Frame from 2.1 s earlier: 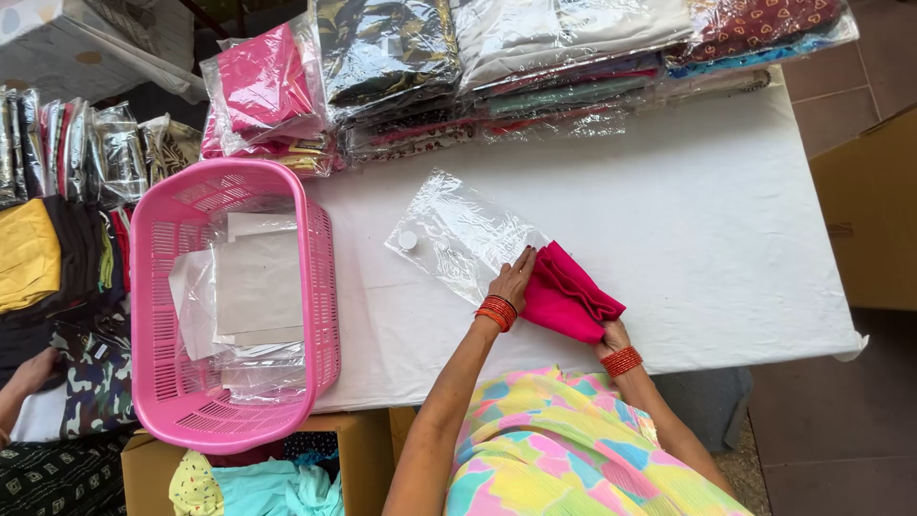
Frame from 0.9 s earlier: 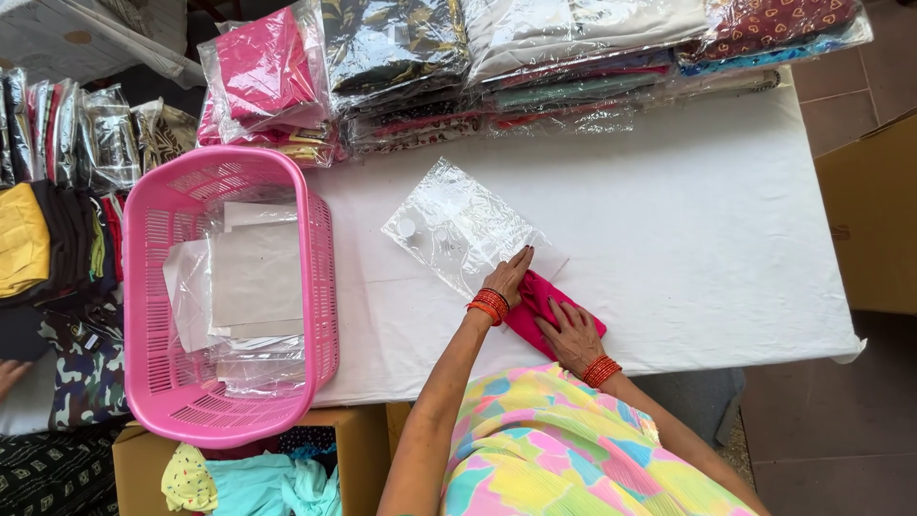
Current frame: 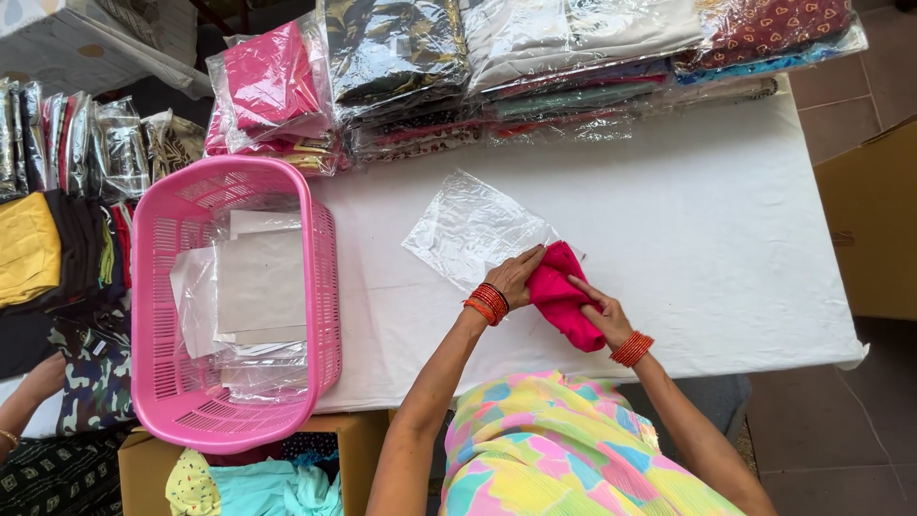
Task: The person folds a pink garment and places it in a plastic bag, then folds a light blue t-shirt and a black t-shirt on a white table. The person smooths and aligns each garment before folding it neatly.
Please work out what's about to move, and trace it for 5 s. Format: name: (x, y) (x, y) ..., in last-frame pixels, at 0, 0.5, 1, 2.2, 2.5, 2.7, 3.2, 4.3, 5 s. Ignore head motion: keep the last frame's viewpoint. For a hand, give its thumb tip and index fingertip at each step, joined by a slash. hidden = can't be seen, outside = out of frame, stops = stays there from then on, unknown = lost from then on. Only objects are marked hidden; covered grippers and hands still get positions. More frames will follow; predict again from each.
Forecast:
pink folded garment: (563, 294) (550, 281) (531, 263) (557, 260) (550, 258) (541, 257) (537, 259) (529, 249) (520, 245)
clear plastic bag: (480, 236) (533, 216) (528, 232) (567, 276) (555, 270) (546, 277) (546, 277) (538, 260) (527, 261)
left hand: (537, 291)/(543, 246) (534, 308)/(571, 278) (567, 323)/(598, 288) (487, 256)/(489, 259) (485, 252)/(488, 256) (477, 250)/(480, 257) (490, 242)/(482, 249) (465, 247)/(469, 254) (456, 231)/(458, 228)
right hand: (581, 309)/(570, 275) (571, 303)/(570, 284) (545, 309)/(552, 271) (561, 288)/(552, 266) (553, 269)/(535, 242) (548, 265)/(530, 238) (542, 278)/(528, 253) (511, 241)/(519, 212) (518, 258)/(513, 233)

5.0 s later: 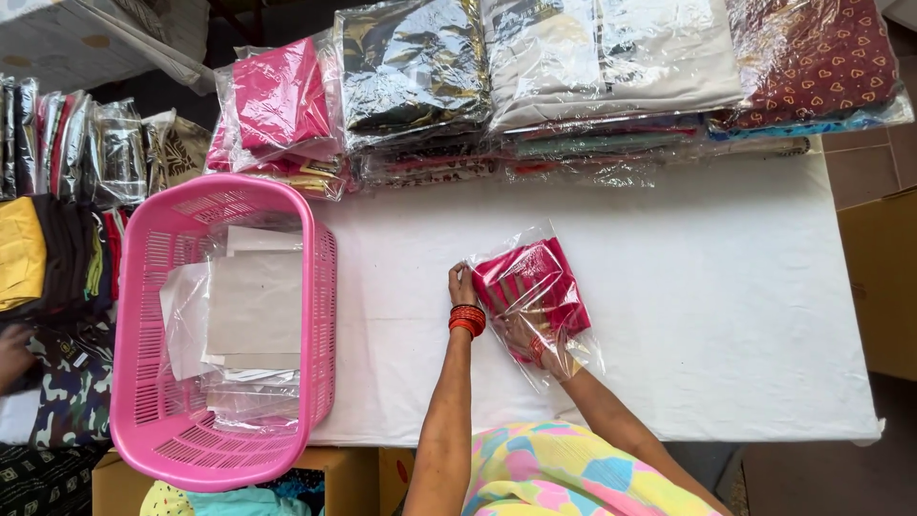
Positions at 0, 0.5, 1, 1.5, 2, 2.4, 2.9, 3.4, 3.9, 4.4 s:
left hand: (465, 267)/(467, 263) (473, 277)/(470, 283) (477, 283)/(461, 269) (499, 276)/(501, 258) (495, 272)/(501, 249) (524, 298)/(509, 270) (532, 329)/(515, 291) (486, 349)/(501, 314) (500, 360)/(508, 353) (512, 361)/(528, 347)
right hand: (529, 305)/(525, 277) (549, 310)/(544, 283) (553, 336)/(539, 316) (534, 336)/(546, 329) (523, 363)/(513, 342) (543, 362)/(526, 342) (546, 312)/(552, 282) (562, 383)/(550, 354) (634, 335)/(599, 315) (598, 340)/(566, 331)

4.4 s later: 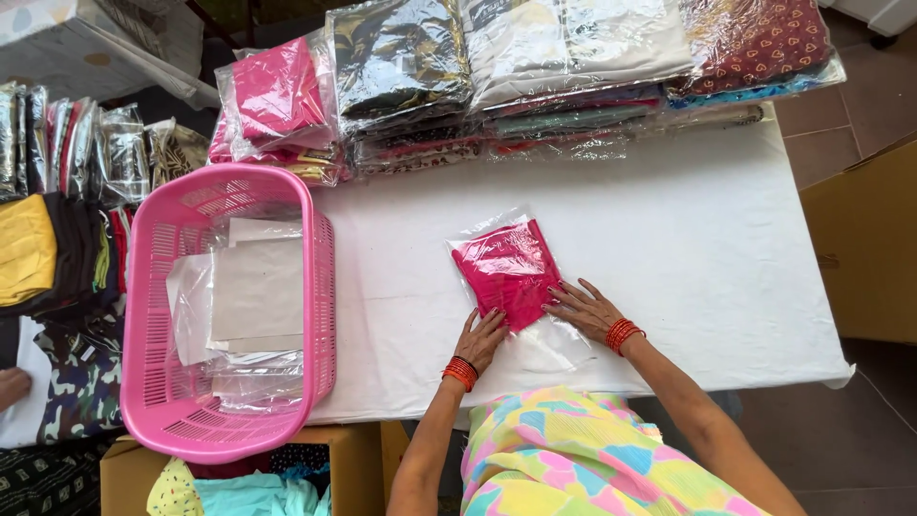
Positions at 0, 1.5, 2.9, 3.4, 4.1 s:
pink folded garment: (507, 272) (538, 315) (541, 317) (544, 319) (551, 332)
clear plastic bag: (519, 291) (532, 294) (535, 291) (539, 299) (548, 318)
left hand: (493, 340)/(507, 325) (485, 274)/(481, 278) (492, 276)/(467, 264) (490, 265)/(473, 254) (498, 290)/(501, 281)
right hand: (573, 314)/(542, 307) (568, 264)/(567, 260) (573, 277)/(588, 250) (578, 254)/(579, 248) (588, 270)/(577, 261)

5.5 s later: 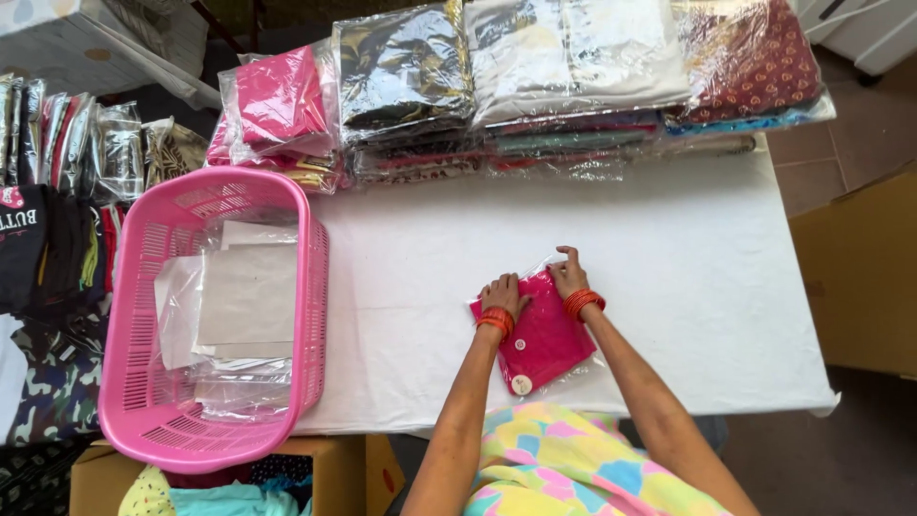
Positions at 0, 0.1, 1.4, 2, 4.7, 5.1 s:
pink folded garment: (536, 333) (536, 336) (249, 33) (299, 121) (269, 94) (269, 94)
clear plastic bag: (537, 330) (537, 335) (250, 31) (300, 119) (271, 94) (271, 94)
light blue t-shirt: (239, 496) (239, 496) (239, 496) (239, 496) (239, 496) outside
left hand: (532, 292)/(516, 271) (522, 299)/(504, 285) (228, 55)/(207, 40) (265, 131)/(232, 116) unknown
right hand: (551, 266)/(561, 250) (542, 269)/(553, 246) (524, 289)/(542, 262) (528, 298)/(543, 272) (632, 333)/(640, 306) (626, 331)/(636, 305)

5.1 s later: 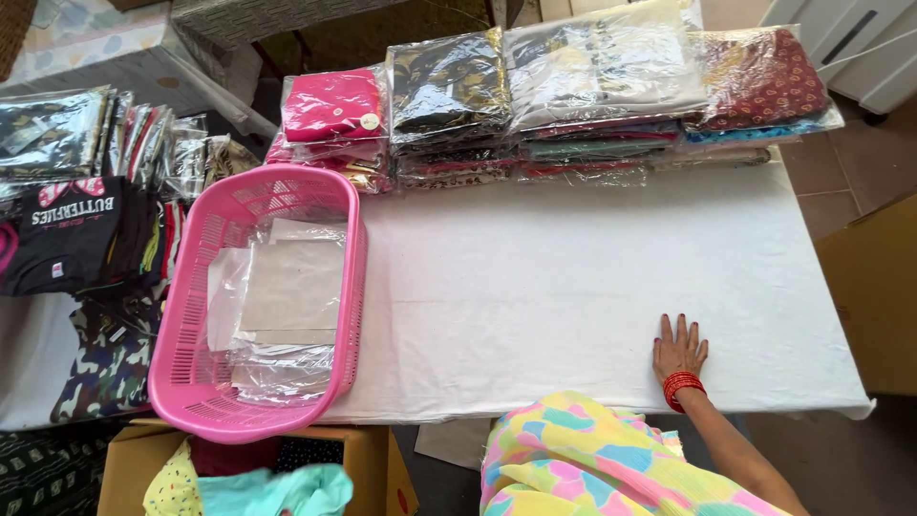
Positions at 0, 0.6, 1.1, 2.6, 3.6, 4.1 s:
light blue t-shirt: (272, 493) (528, 297) (574, 272) (764, 237) (514, 305) (553, 263)
black t-shirt: hidden (534, 368) (574, 322) (415, 333) (414, 321) (414, 321)
left hand: (302, 506)/(305, 482) (500, 288)/(500, 286) (514, 262)/(515, 265) (350, 315)/(342, 303) (492, 234)/(492, 216) (453, 205)/(469, 201)
right hand: (654, 339)/(664, 313) (584, 283)/(564, 273) (660, 261)/(626, 259) (885, 201)/(854, 174) (567, 271)/(553, 241) (683, 224)/(666, 237)

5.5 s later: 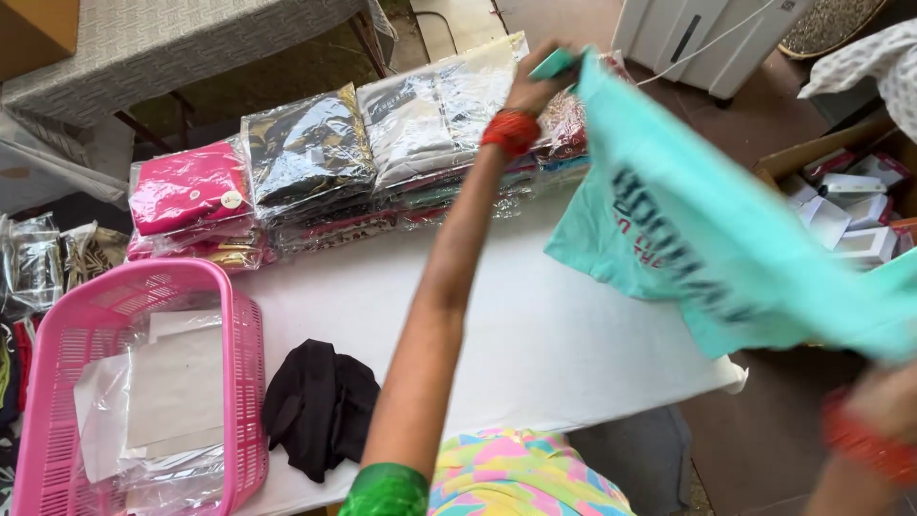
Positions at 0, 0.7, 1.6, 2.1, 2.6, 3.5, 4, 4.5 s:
light blue t-shirt: (695, 236) (451, 319) (475, 338) (493, 355) (500, 359) (485, 327) (481, 321) (480, 312)
left hand: (577, 71)/(578, 56) (348, 333)/(326, 325) (408, 443)/(413, 427) (388, 365)/(383, 349) (381, 296)/(339, 290) (346, 268)/(347, 270) (411, 321)/(388, 295) (416, 476)/(419, 457)

